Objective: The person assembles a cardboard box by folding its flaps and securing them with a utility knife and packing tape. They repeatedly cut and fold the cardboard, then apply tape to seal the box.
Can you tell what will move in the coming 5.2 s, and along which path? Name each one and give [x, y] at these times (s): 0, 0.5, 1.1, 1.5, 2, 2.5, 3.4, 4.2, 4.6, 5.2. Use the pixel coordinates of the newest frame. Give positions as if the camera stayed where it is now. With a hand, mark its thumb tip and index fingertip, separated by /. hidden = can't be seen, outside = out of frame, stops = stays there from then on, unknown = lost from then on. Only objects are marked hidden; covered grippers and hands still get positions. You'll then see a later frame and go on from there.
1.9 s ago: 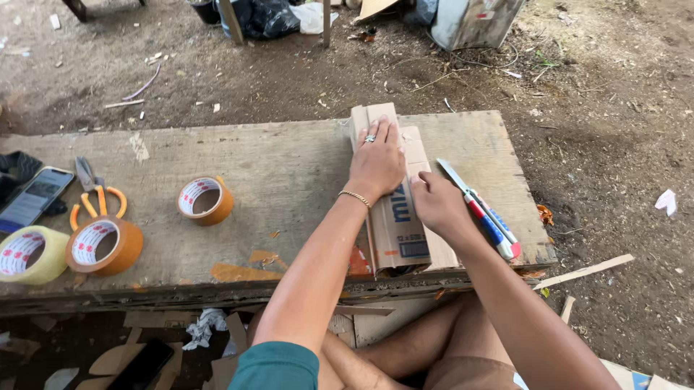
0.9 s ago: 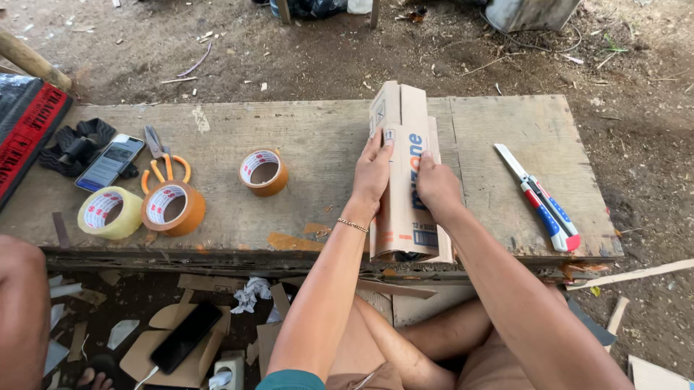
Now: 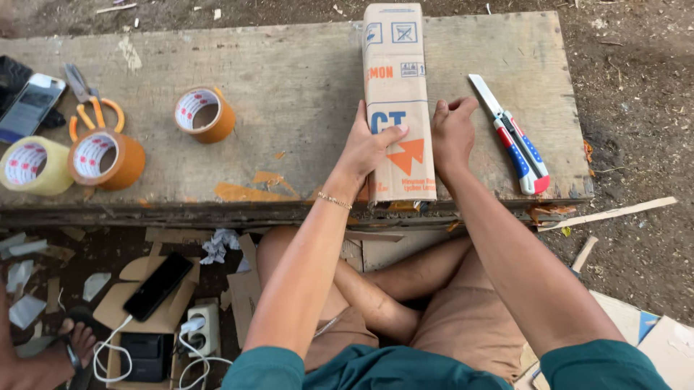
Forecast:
long printed cardboard box: [398, 106] [397, 113] [402, 191] [377, 218] [384, 151] [384, 148] [391, 150] [393, 155] [394, 156] [397, 166]
red, white and blue utility knife: [513, 139] [513, 139] [513, 139] [513, 139] [513, 139] [513, 139] [513, 139] [540, 127] [544, 135] [544, 135]
left hand: [405, 126]/[388, 100] [400, 129]/[382, 110] [372, 177]/[334, 51] [390, 267]/[416, 167] [401, 181]/[415, 111] [391, 185]/[377, 95] [364, 185]/[381, 134] [369, 186]/[396, 156] [373, 200]/[362, 110] [372, 190]/[367, 131]
right hand: [441, 101]/[455, 106] [414, 181]/[400, 180] [443, 256]/[509, 221] [501, 222]/[491, 225] [479, 180]/[486, 124] [418, 189]/[441, 103] [432, 180]/[437, 127] [534, 128]/[546, 106] [407, 200]/[413, 119] [406, 200]/[407, 137]

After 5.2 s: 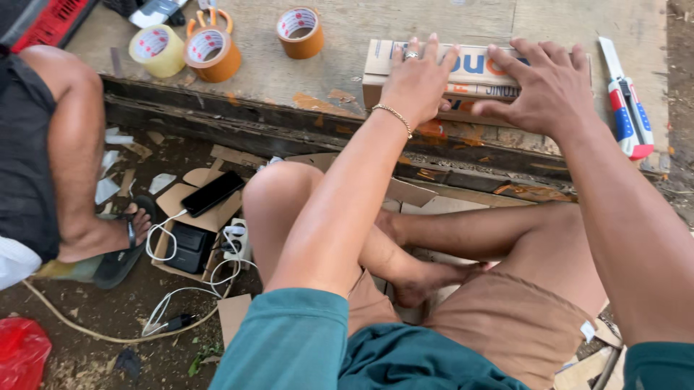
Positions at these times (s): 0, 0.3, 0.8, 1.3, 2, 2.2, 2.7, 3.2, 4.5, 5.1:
long printed cardboard box: [475, 82] [477, 79] [476, 70] [503, 31] [492, 16] [473, 15] [468, 24] [469, 27] [468, 20] [480, 15]
thin orange packing tape roll: [299, 32] [299, 32] [299, 32] [299, 32] [299, 32] [299, 32] [304, 34] outside outside [490, 16]
left hand: [443, 107]/[455, 45] [441, 106]/[457, 49] [432, 102]/[439, 68] [464, 66]/[475, 40] [447, 56]/[445, 25] [434, 50]/[431, 22] [326, 30]/outside outside outside outside
right hand: [477, 113]/[493, 53] [484, 92]/[490, 47] [464, 101]/[482, 38] [495, 73]/[508, 18] [473, 55]/[490, 9] [457, 52]/[473, 16] [456, 56]/[471, 18] [459, 59]/[467, 20] outside [483, 37]/[485, 19]

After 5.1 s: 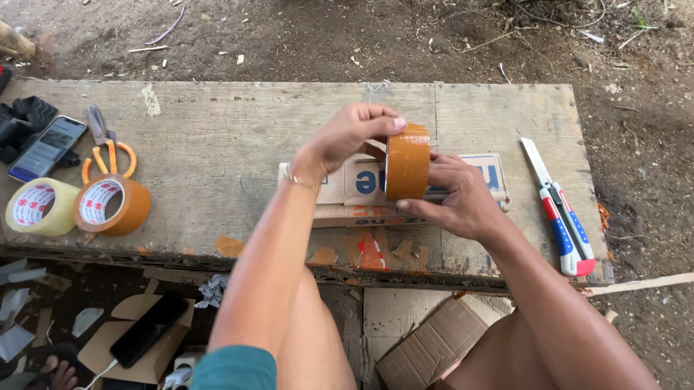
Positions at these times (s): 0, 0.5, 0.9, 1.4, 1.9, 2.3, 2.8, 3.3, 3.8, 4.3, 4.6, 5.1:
long printed cardboard box: [393, 188] [396, 192] [400, 191] [399, 192] [392, 192] [395, 190] [393, 191] [401, 192] [398, 199] [410, 256] stops
thin orange packing tape roll: [407, 163] [408, 166] [409, 164] [402, 158] [404, 165] [402, 167] [403, 171] [404, 172] [406, 175] [426, 236] [424, 247] [423, 256]
left hand: [403, 121]/[406, 130] [416, 128]/[409, 130] [409, 127]/[404, 136] [383, 138]/[391, 143] [387, 150]/[389, 150] [391, 152]/[392, 154] [385, 160]/[390, 147] [405, 143]/[414, 158] [369, 252]/[353, 158] [391, 307]/[373, 211] [396, 312]/[380, 212] [402, 306]/[377, 213]
right hand: [402, 203]/[400, 181] [403, 211]/[402, 192] [417, 196]/[420, 197] [402, 205]/[400, 183] [405, 214]/[398, 195] [408, 212]/[405, 198] [411, 218]/[415, 211] [414, 217]/[411, 206] [435, 179]/[400, 176] [441, 215]/[425, 223] [437, 218]/[423, 218] [440, 239]/[412, 241]

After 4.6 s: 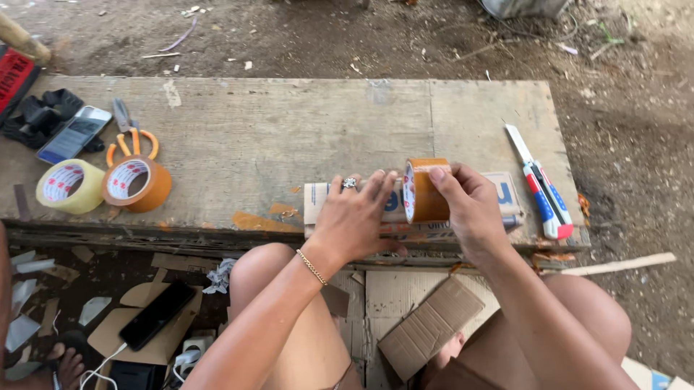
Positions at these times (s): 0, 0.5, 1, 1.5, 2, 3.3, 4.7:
long printed cardboard box: [412, 208] [412, 207] [414, 207] [417, 208] [410, 195] [408, 185] [417, 191]
thin orange packing tape roll: [427, 191] [428, 192] [436, 277] [429, 271] [429, 206] [430, 178] [434, 192]
left hand: [403, 257]/[388, 171] [408, 255]/[385, 172] [406, 244]/[391, 174] [400, 251]/[385, 181] [387, 238]/[392, 157] [398, 236]/[391, 149] [405, 206]/[444, 160]
right hand: [437, 167]/[425, 172] [441, 178]/[417, 187] [446, 259]/[428, 266] [444, 259]/[425, 266] [439, 199]/[421, 200] [442, 181]/[426, 187] [438, 209]/[425, 207]

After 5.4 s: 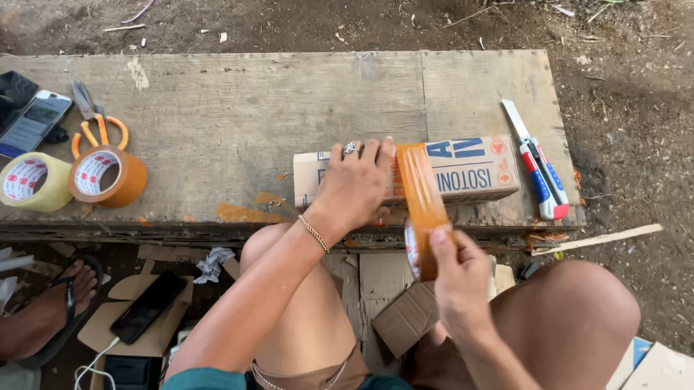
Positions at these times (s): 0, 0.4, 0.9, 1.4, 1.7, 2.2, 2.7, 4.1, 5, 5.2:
long printed cardboard box: [404, 175] [406, 176] [406, 176] [406, 176] [406, 176] [406, 176] [406, 173] [418, 127] [369, 88] [379, 97]
thin orange packing tape roll: [429, 250] [412, 254] [421, 268] [425, 272] [426, 275] [416, 273] [416, 273] [257, 168] stops
red, white and blue utility knife: [537, 165] [537, 165] [540, 155] [548, 211] [482, 218] [537, 164] [547, 169] stops
left hand: [382, 212]/[384, 139] [377, 209]/[389, 146] [422, 250]/[409, 232] [420, 248]/[418, 240] [418, 247]/[417, 243] [415, 245]/[414, 242] [419, 246]/[415, 244] [428, 161]/[411, 154] [304, 101]/[379, 77] [316, 109]/[393, 84]
right hand: [436, 238]/[417, 243] [468, 243]/[479, 229] [542, 179]/[553, 159] [604, 217]/[566, 185] [530, 233]/[501, 209] [553, 169]/[547, 155] [391, 207]/[387, 135] [457, 156]/[444, 159] [423, 139]/[440, 106] [435, 145]/[439, 121]

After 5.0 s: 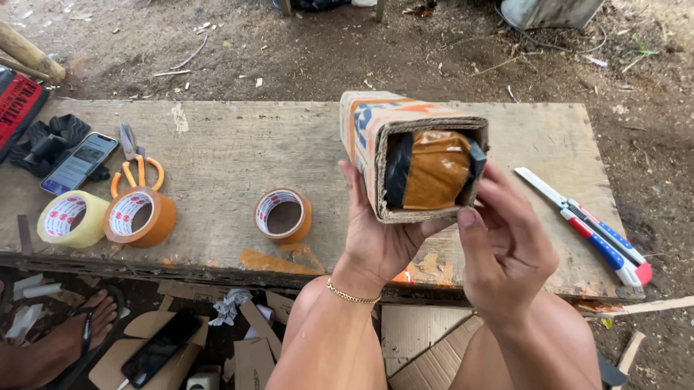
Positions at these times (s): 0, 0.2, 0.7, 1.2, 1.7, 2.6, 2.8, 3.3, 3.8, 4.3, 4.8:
long printed cardboard box: [407, 152] [417, 160] [440, 168] [446, 170] [450, 169] [468, 177] [455, 172] [421, 165] [413, 148] [419, 159] [420, 162]
left hand: [340, 164]/[419, 143] [352, 172]/[433, 150] [389, 182]/[464, 164] [403, 185]/[475, 175] [402, 177]/[472, 173] [414, 202]/[484, 194] [412, 205]/[461, 187] [415, 195]/[444, 182] [402, 178]/[422, 172] [406, 177]/[433, 170] [406, 181]/[436, 174]
right hand: [468, 212]/[489, 181] [481, 219]/[487, 196] [528, 218]/[539, 190] [548, 204]/[543, 195] [545, 210]/[554, 198] [461, 258]/[563, 219] [448, 261]/[553, 208] [492, 262]/[525, 242] [472, 238]/[476, 225] stops

